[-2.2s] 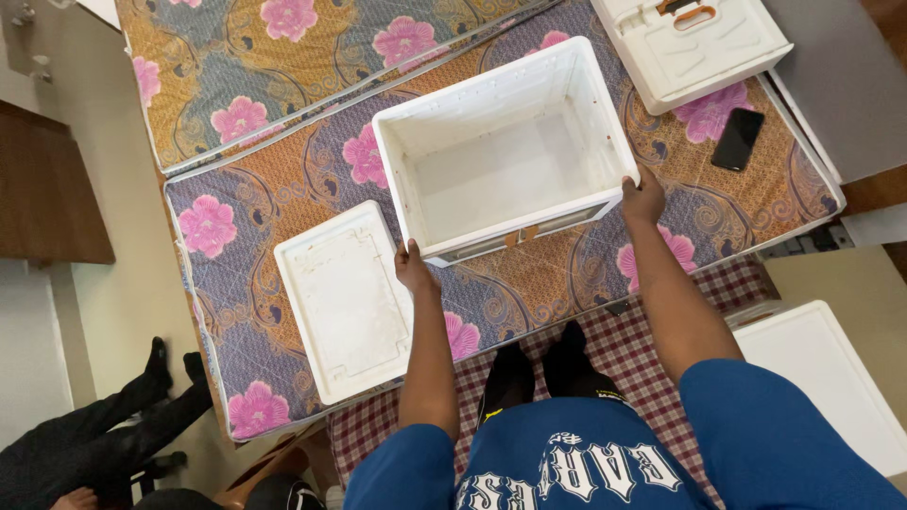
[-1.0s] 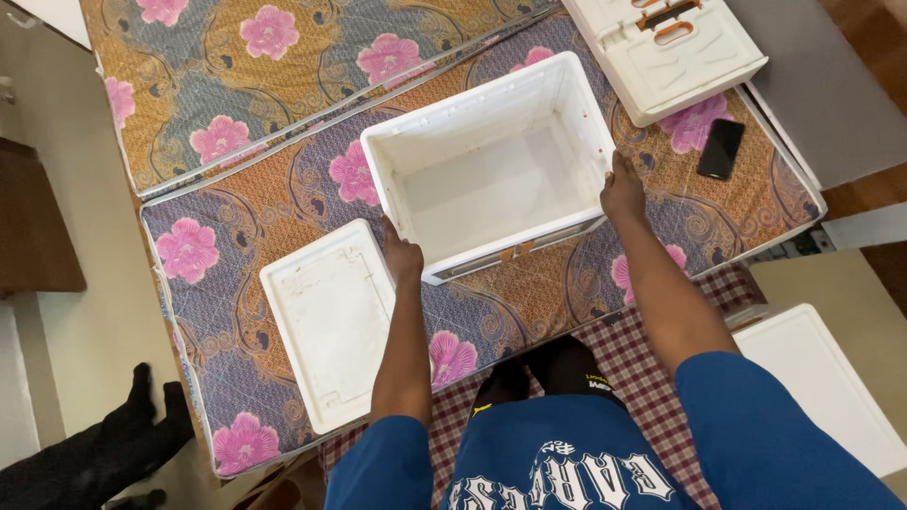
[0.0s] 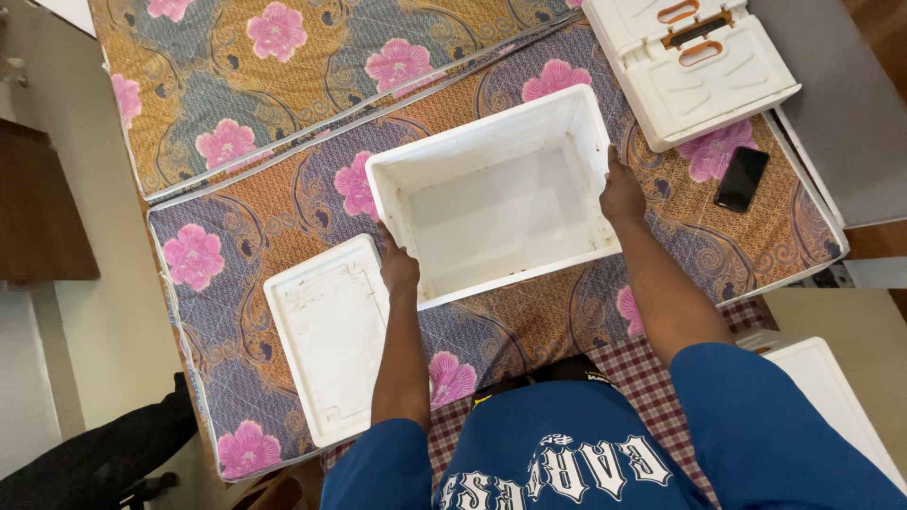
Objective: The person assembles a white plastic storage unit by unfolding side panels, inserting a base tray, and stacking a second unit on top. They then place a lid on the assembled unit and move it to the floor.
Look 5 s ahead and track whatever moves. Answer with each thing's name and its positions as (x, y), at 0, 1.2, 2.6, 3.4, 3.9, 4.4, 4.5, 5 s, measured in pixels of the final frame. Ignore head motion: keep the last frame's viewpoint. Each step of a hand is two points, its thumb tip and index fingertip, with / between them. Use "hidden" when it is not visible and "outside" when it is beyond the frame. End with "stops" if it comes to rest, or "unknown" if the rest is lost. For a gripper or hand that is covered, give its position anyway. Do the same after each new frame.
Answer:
white storage box with orange-handled doors: (493, 197) (490, 273) stops
left hand: (403, 253)/(375, 222) (424, 205)/(424, 188) (477, 387)/(491, 330) outside/(447, 439) (352, 505)/(368, 446) (311, 478)/(325, 435) (320, 465)/(331, 428) (354, 439)/(363, 411)
right hand: (607, 178)/(610, 148) (642, 163)/(641, 160) (769, 386)/(747, 352) (732, 487)/(730, 438) (604, 462)/(607, 421) (465, 412)/(470, 397) (449, 406)/(453, 394) (412, 403)/(431, 392)

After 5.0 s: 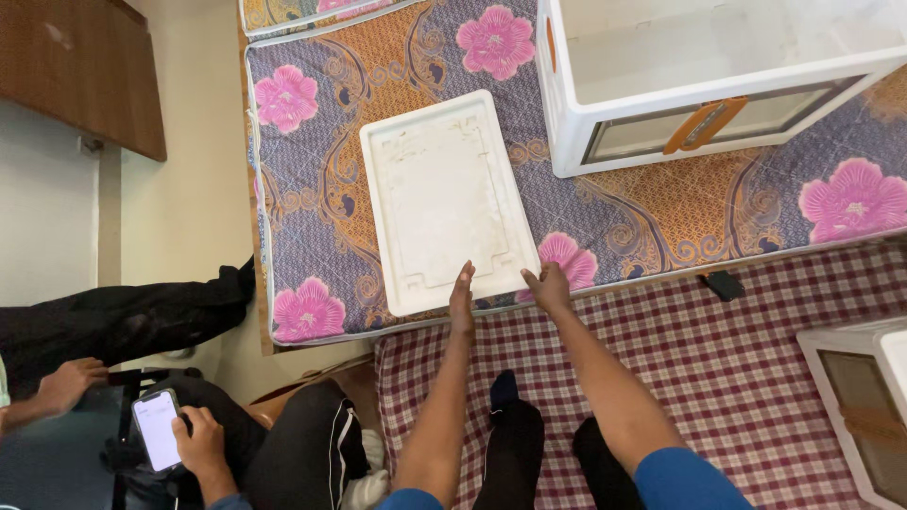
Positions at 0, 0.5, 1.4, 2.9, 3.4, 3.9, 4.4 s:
stained white plastic tray lid: (449, 201) (445, 203) (441, 198) (453, 179) (458, 182) (464, 185) (469, 186)
left hand: (463, 277)/(466, 263) (480, 289)/(493, 287) (482, 283)/(492, 284) (475, 249)/(479, 249) (474, 244)/(476, 249) (482, 259)/(485, 266) (439, 265)/(414, 277)
right hand: (520, 270)/(541, 266) (523, 268)/(544, 264) (512, 263)/(524, 264) (503, 246)/(493, 229) (500, 245)/(495, 227) (505, 244)/(498, 228) (514, 254)/(504, 239)

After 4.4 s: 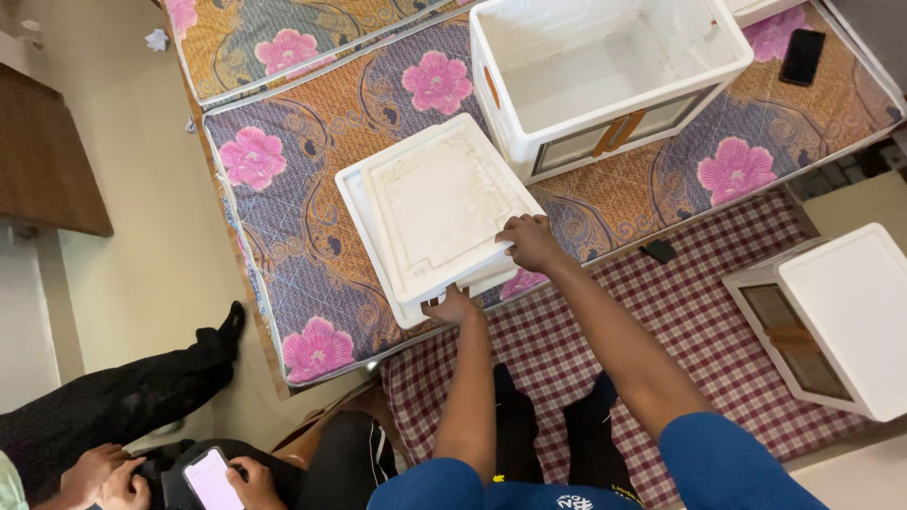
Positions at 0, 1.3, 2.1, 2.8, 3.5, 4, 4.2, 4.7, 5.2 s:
stained white plastic tray lid: (451, 207) (462, 201) (461, 195) (462, 207) (474, 203) (500, 202) (493, 208) (488, 203) (498, 209)
white rectangular plastic frame: (468, 264) (481, 234) (479, 237) (474, 240) (494, 234) (505, 228) (497, 227) (488, 224) (497, 221)
left hand: (446, 277)/(425, 292) (453, 278)/(436, 290) (464, 287)/(475, 283) (427, 262)/(437, 252) (430, 259)/(444, 245) (396, 264)/(406, 247) (399, 267)/(405, 250) (395, 258)/(398, 250) (414, 291)/(411, 264)
right hand: (508, 254)/(497, 243) (475, 268)/(471, 260) (487, 257)/(478, 240) (516, 253)/(516, 224) (518, 230)/(517, 219) (593, 225)/(581, 214) (584, 231)/(572, 216) (579, 225)/(569, 205) (610, 200)/(575, 196)

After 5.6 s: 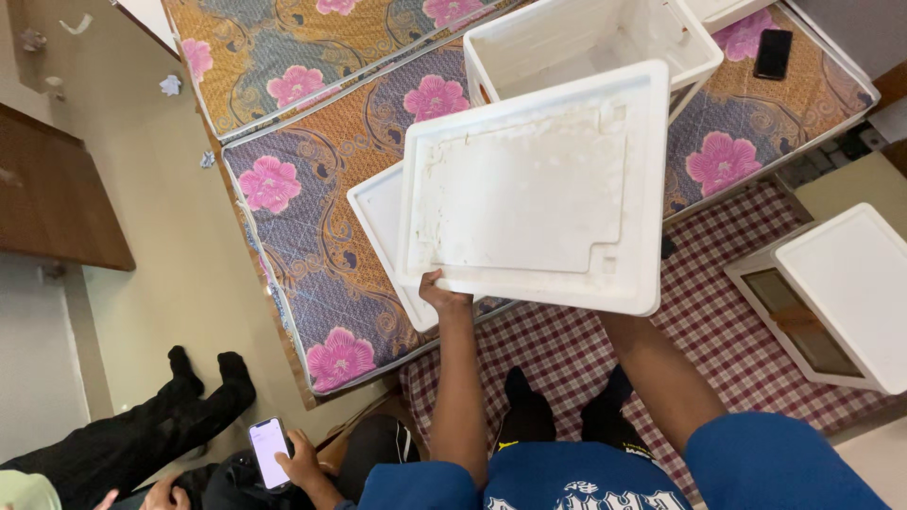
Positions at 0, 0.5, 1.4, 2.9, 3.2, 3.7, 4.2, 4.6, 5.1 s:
stained white plastic tray lid: (531, 193) (560, 112) (621, 71) (628, 78) (615, 82) (601, 90) (623, 56) (603, 65) (598, 65)
white rectangular plastic frame: (523, 193) (561, 157) (598, 128) (610, 124) (605, 126) (599, 131) (497, 137) (418, 156) (415, 188)
left hand: (435, 271)/(437, 247) (475, 219)/(474, 198) (541, 185)/(556, 195) (531, 160)/(505, 144) (524, 164)/(499, 147) (504, 170)/(486, 169) (465, 209)/(446, 210) (427, 233)/(419, 251) (430, 248)/(431, 252)
right hand: (574, 221)/(544, 214) (530, 217)/(524, 199) (606, 135)/(599, 132) (591, 120)/(595, 122) (585, 124)/(585, 129) (563, 127)/(558, 133) (574, 121)/(574, 119) (566, 130)/(569, 124) (568, 136)/(565, 133)

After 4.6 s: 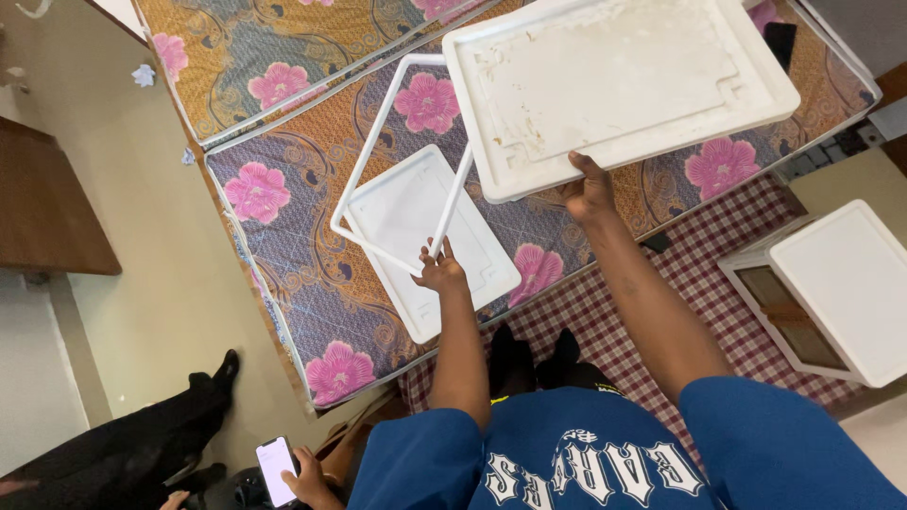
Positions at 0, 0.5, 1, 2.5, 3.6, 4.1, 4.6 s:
stained white plastic tray lid: (612, 85) (607, 86) (619, 88) (659, 3) (615, 24) (607, 31) (605, 32)
white rectangular plastic frame: (411, 164) (408, 197) stops
left hand: (424, 253)/(415, 270) (426, 266)/(427, 269) (472, 191)/(482, 181) (552, 105)/(523, 92) (526, 125)/(504, 119) (525, 122)/(503, 108) (526, 124)/(505, 100)
right hand: (572, 155)/(574, 145) (574, 162)/(570, 155) (579, 163)/(578, 151) (800, 9)/(800, 8) (727, 52)/(735, 39) (702, 61)/(723, 29) (709, 53)/(722, 21)

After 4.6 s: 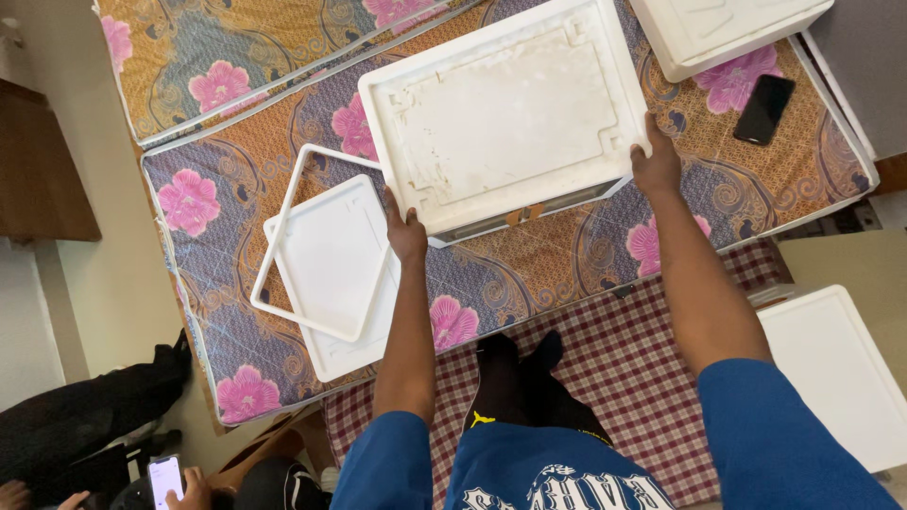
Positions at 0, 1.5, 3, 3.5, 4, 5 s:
white storage box with orange-handled doors: (523, 215) (515, 222) hidden hidden (503, 246) (495, 224)
stained white plastic tray lid: (505, 116) (502, 128) (513, 150) (514, 158) (517, 158) (520, 136)
left hand: (411, 210)/(384, 185) (409, 192)/(379, 164) (395, 186)/(393, 181) (395, 175)/(397, 179) (400, 176)/(395, 175) (410, 166)/(408, 156)
right hand: (632, 148)/(651, 112) (628, 143)/(639, 112) (627, 191)/(642, 180) (618, 210)/(639, 199) (618, 220)/(633, 215) (625, 188)/(636, 179)

